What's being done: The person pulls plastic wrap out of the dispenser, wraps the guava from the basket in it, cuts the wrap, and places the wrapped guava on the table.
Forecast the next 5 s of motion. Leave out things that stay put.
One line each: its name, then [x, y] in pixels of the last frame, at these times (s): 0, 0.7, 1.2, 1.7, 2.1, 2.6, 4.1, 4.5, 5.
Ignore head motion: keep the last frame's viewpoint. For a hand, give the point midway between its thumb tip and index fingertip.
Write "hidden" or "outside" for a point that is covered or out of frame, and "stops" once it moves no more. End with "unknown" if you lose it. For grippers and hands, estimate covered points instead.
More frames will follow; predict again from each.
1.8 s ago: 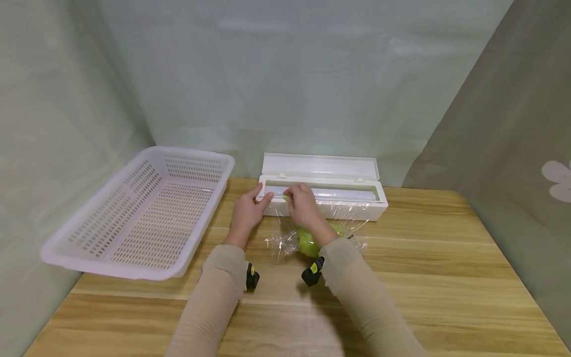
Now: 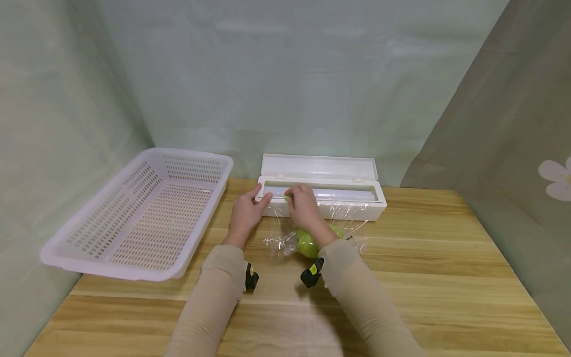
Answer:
small green slide cutter tab: [287, 197] [288, 198] [290, 198] [292, 199] [294, 198] [296, 198] stops
right hand: [277, 198] [278, 198] [278, 197] [281, 198] [283, 198] [285, 199] stops

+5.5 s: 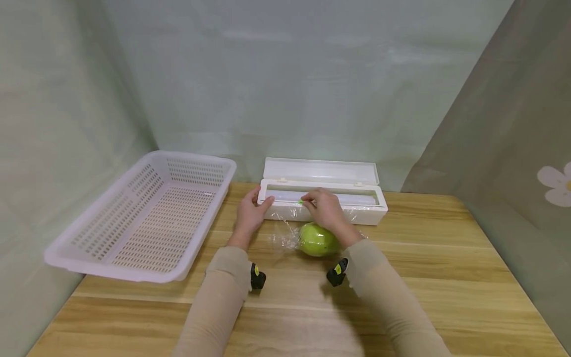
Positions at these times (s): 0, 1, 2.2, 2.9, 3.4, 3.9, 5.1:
small green slide cutter tab: [302, 201] [305, 201] [310, 201] [312, 202] [313, 202] stops
right hand: [293, 202] [297, 202] [302, 202] [304, 202] [305, 203] [307, 202] [310, 203]

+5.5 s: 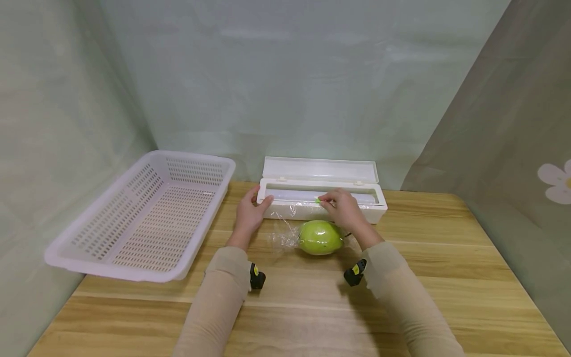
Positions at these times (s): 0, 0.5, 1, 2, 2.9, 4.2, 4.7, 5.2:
small green slide cutter tab: [318, 200] [319, 200] [320, 201] [323, 202] [325, 202] [330, 203] stops
right hand: [310, 202] [311, 203] [312, 202] [315, 203] [317, 203] [323, 204] stops

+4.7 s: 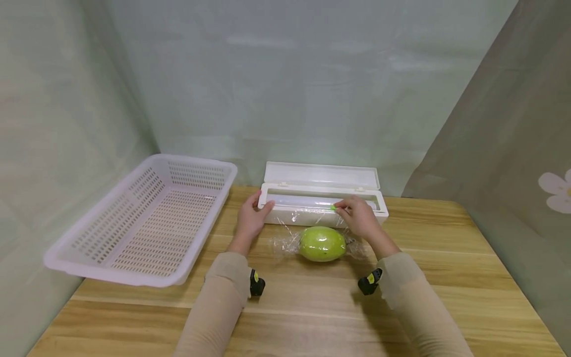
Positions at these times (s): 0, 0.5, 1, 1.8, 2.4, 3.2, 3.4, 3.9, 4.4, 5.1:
small green slide cutter tab: [333, 208] [335, 209] [337, 208] [342, 209] [343, 209] [345, 208] [345, 208] [346, 208] stops
right hand: [326, 209] [327, 209] [329, 209] [335, 209] [336, 209] [338, 209] [339, 209] [340, 209] stops

